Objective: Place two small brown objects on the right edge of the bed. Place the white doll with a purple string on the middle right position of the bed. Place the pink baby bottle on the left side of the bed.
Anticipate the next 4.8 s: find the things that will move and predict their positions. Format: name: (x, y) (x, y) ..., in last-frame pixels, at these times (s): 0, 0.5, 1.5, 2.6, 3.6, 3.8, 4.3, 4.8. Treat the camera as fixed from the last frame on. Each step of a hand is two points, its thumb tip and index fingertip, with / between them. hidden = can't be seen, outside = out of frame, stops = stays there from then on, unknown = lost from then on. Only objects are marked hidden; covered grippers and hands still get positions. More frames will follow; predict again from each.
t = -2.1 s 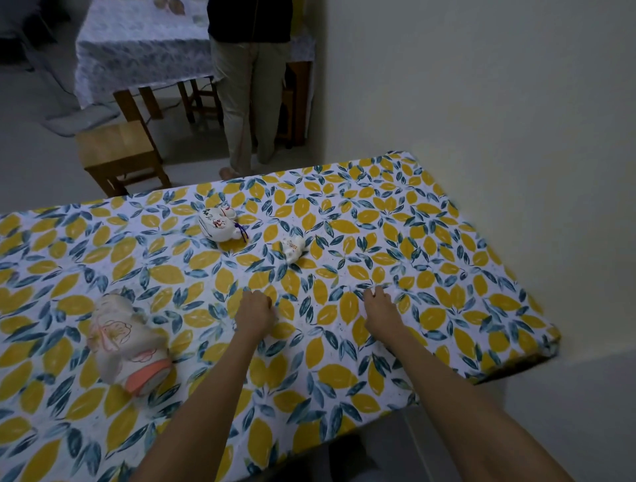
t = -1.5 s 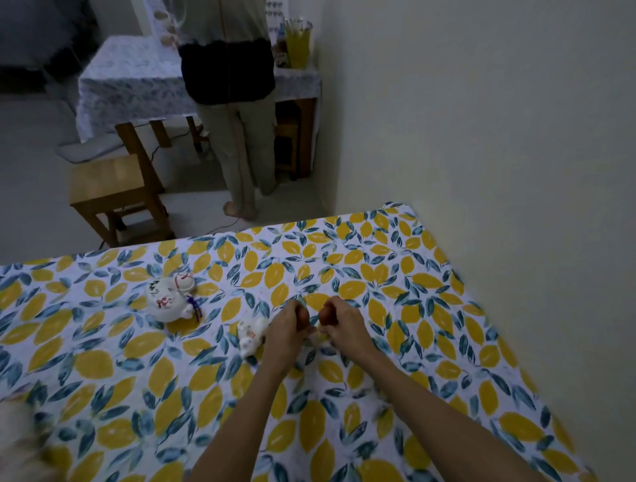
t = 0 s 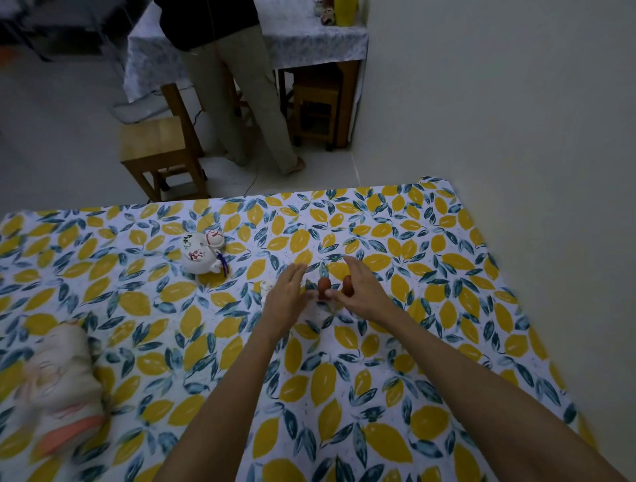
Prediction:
white cat doll with purple string: (202, 253) (202, 253) (220, 290) hidden (224, 297) stops
small white figurine: (267, 291) (270, 294) (276, 298) (289, 293) stops
large pink and white bottle-shaped figure: (63, 388) (63, 388) (63, 388) (63, 388) (84, 339) (111, 299) (122, 286) (130, 297)
left hand: (311, 288)/(299, 264) (216, 251)/(203, 230) (218, 298)/(215, 285) (106, 322)/(70, 308) (56, 333)/(60, 312) (88, 310)/(78, 274) (100, 313)/(84, 274) (108, 313)/(76, 282)
right hand: (325, 288)/(341, 256) (259, 283)/(279, 258) (284, 299)/(276, 282) (133, 315)/(156, 272) (49, 309)/(75, 310) (72, 294)/(111, 270) (91, 295)/(118, 267) (136, 294)/(164, 251)

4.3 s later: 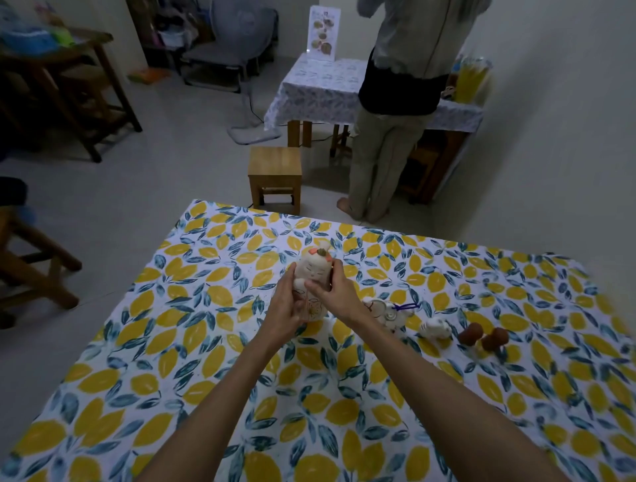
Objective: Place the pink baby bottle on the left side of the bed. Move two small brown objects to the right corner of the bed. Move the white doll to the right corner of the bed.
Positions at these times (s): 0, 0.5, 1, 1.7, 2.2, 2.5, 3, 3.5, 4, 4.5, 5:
small brown wooden figurine: (470, 334) (470, 334) (470, 334) (496, 336) outside outside outside outside stops
small brown wooden figurine: (495, 339) (495, 339) hidden hidden outside outside outside outside stops
left hand: (302, 300)/(295, 265) (329, 302)/(312, 270) (469, 340)/(443, 315) (494, 343)/(496, 334) outside outside outside outside (623, 365)/(578, 332) (397, 327)/(390, 302) (375, 309)/(381, 300)
right hand: (305, 283)/(321, 266) (360, 293)/(369, 263) (499, 334)/(500, 311) (513, 354)/(509, 338) outside outside outside outside (633, 388)/outside (467, 334)/(461, 311) (445, 335)/(443, 330)

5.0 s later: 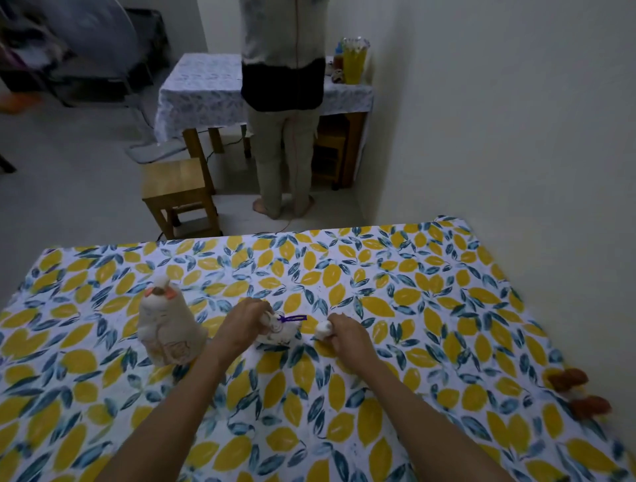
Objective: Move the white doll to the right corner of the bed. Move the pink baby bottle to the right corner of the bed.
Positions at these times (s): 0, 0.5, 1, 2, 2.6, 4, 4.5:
white cat doll with purple string: (277, 331) (433, 296) (537, 306) (516, 300) stops
small white figurine: (324, 329) (471, 318) (536, 338) hidden hidden (541, 344) (541, 344)
large pink and white bottle-shaped figure: (168, 324) (168, 324) (168, 324) (168, 324) (168, 324) (366, 260) (488, 234)
left hand: (261, 326)/(267, 314) (423, 289)/(428, 280) (513, 289)/(523, 289) (477, 293)/(477, 265) (245, 340)/(217, 311) (370, 283)/(354, 251) (488, 250)/(479, 220)
right hand: (335, 332)/(334, 327) (479, 327)/(483, 317) (539, 341)/(549, 333) (517, 317)/(534, 304) (302, 314)/(310, 291) (358, 242)/(387, 242) (492, 214)/(518, 222)

